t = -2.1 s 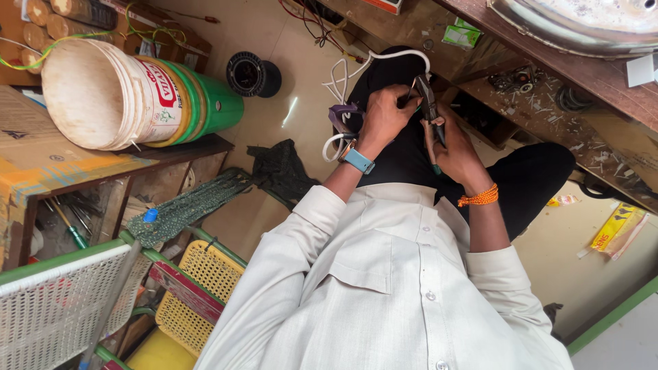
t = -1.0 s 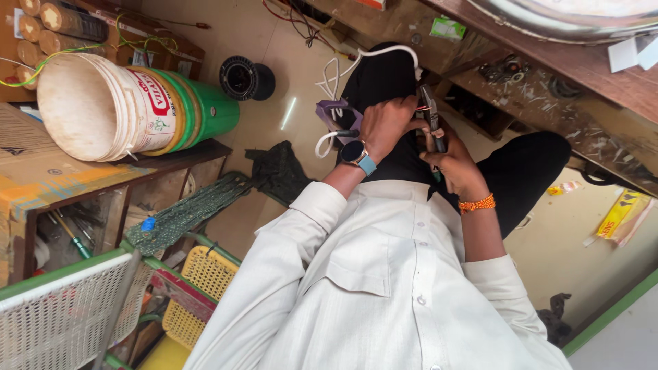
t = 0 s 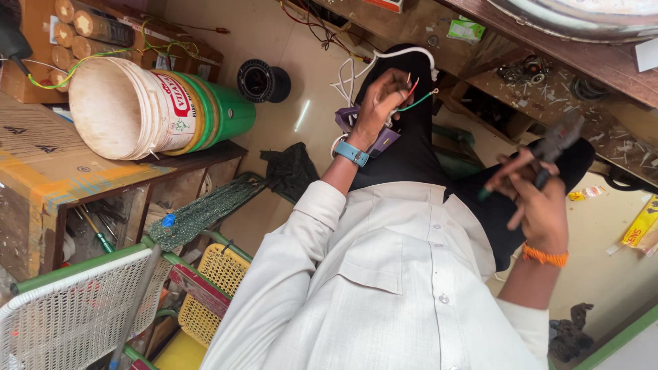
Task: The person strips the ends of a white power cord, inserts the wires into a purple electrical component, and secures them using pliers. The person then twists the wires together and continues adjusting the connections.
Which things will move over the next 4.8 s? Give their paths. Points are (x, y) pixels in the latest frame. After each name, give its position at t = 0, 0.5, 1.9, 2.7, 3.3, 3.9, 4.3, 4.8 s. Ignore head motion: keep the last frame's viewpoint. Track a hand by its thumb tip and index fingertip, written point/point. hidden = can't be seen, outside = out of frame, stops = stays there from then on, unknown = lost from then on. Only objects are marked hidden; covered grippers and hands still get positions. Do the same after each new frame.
metal pliers: (537, 154) (455, 111) (449, 131) hidden hidden hidden hidden hidden
left hand: (405, 92)/(409, 86) (424, 97)/(422, 88) (443, 132)/(425, 119) (411, 79)/(408, 59) (399, 74)/(403, 65) (396, 74)/(398, 69) (376, 69)/(385, 73) (398, 79)/(392, 109)
right hand: (517, 177)/(518, 154) (449, 138)/(444, 120) (449, 164)/(448, 122) (639, 261)/outside unknown

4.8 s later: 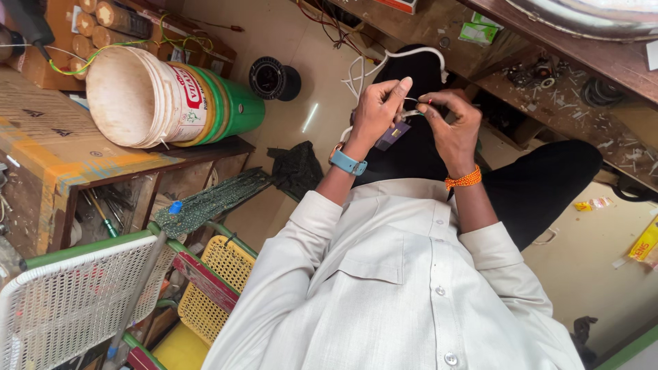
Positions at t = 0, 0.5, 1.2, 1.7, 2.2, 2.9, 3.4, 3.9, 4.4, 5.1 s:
purple plastic iron handle: (387, 131) (387, 131) (387, 131) (387, 131) (387, 131) (387, 131) (406, 101) (502, 117) (493, 200) (479, 212)
white power cord: (374, 68) (377, 66) (378, 61) (378, 61) (377, 62) (380, 56) (378, 53) (388, 40) (388, 56) (392, 55)
left hand: (409, 78)/(400, 108) (419, 89)/(414, 112) (417, 94)/(411, 94) (416, 94)/(417, 83) (416, 95)/(402, 103) (404, 98)/(402, 95) (409, 136)/(414, 86) (458, 180)/(469, 144) (452, 224)/(486, 227) (434, 229)/(451, 239)
right hand: (421, 106)/(425, 98) (429, 105)/(434, 97) (422, 104)/(427, 100) (429, 100)/(426, 107) (414, 109)/(422, 105) (415, 106)/(416, 103) (437, 101)/(434, 102) (539, 193)/(532, 207) (606, 317)/(587, 318) (595, 344)/(573, 341)

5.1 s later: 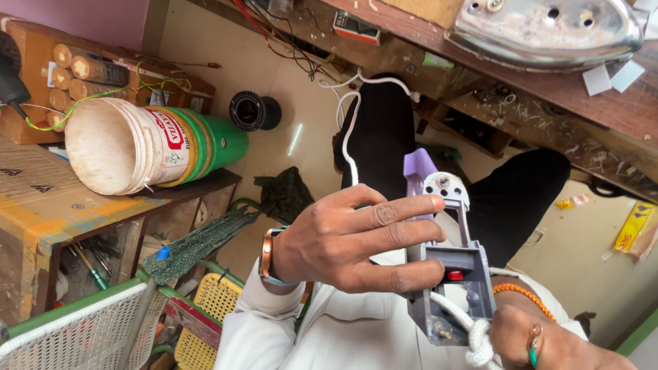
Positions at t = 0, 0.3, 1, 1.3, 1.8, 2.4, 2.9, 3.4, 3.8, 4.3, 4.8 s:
purple plastic iron handle: (448, 252) (456, 248) (391, 170) (377, 158) (380, 142) stops
white power cord: (356, 101) (364, 100) (349, 84) (341, 90) (340, 88) (332, 101) (334, 98) (336, 96) (334, 101) (338, 93) (342, 91)
left hand: (415, 261)/(432, 270) (418, 255)/(435, 274) (394, 192)/(386, 147) (385, 146)/(378, 126) (395, 135)/(399, 147) (430, 113)/(424, 111) (437, 107)/(431, 99) (429, 102)/(424, 99) (412, 117)/(405, 115) (406, 133)/(398, 144) (409, 142)/(403, 138)
right hand: (574, 367)/(555, 364) outside (442, 108)/(438, 106) (401, 125)/(404, 123) (412, 138)/(414, 137) (435, 109)/(443, 110) (451, 99)/(453, 101) (443, 107)/(442, 103) (432, 122)/(440, 123) (411, 136)/(419, 140) (416, 140)/(417, 142)

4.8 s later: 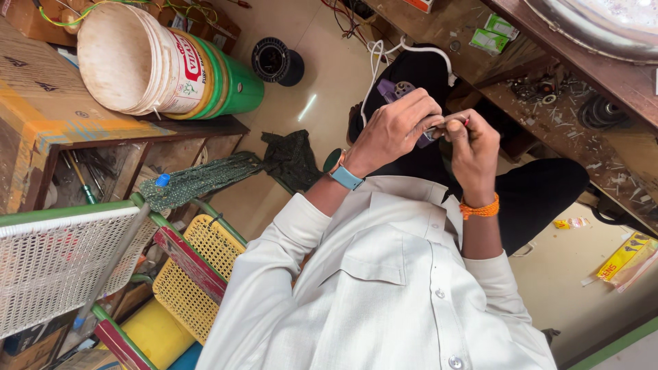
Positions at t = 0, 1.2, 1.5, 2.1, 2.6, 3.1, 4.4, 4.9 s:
left hand: (438, 118)/(433, 113) (434, 112)/(423, 115) (433, 119)/(423, 115) (436, 111)/(433, 111) (437, 116)/(435, 109) (434, 114)/(428, 116) (420, 107)/(419, 105) (427, 109)/(426, 105)
right hand: (443, 120)/(442, 123) (432, 121)/(445, 117) (439, 118)/(444, 123) (447, 115)/(453, 114) (447, 114)/(454, 118) (448, 117)/(447, 121) (439, 124)/(442, 120) (442, 128)/(449, 125)

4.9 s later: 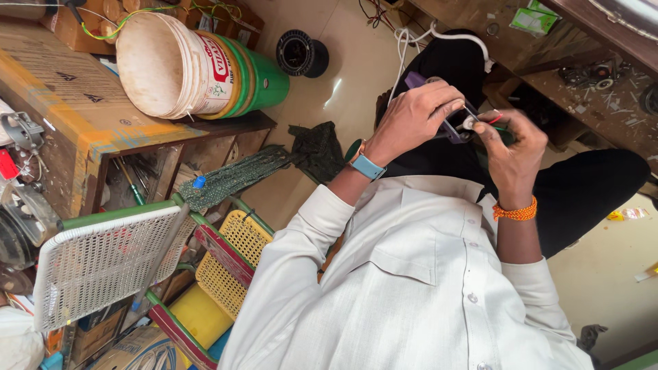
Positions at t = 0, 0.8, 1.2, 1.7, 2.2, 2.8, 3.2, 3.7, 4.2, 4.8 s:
purple plastic iron handle: (442, 105) (433, 104) (432, 96) (432, 96) (432, 96) (432, 96) (451, 100) (476, 89) outside (657, 230)
white power cord: (407, 39) (404, 36) (406, 37) (407, 36) (405, 35) (409, 35) (409, 37) (410, 38) (435, 69) (433, 78)
left hand: (460, 103)/(459, 98) (466, 111)/(471, 108) (456, 110)/(462, 111) (460, 125)/(466, 133) (475, 103)/(451, 123) (434, 85)/(426, 110) (451, 155)/(463, 111) (479, 129)/(486, 115) (525, 294)/(548, 323) (552, 306)/(552, 337)
right hand: (477, 121)/(485, 118) (464, 122)/(471, 120) (500, 117)/(494, 120) (502, 109)/(499, 111) (462, 121)/(470, 115) (462, 117)/(465, 113) (487, 114)/(481, 114) (503, 116)/(508, 106) (533, 287)/(543, 284) (518, 342)/(533, 331)

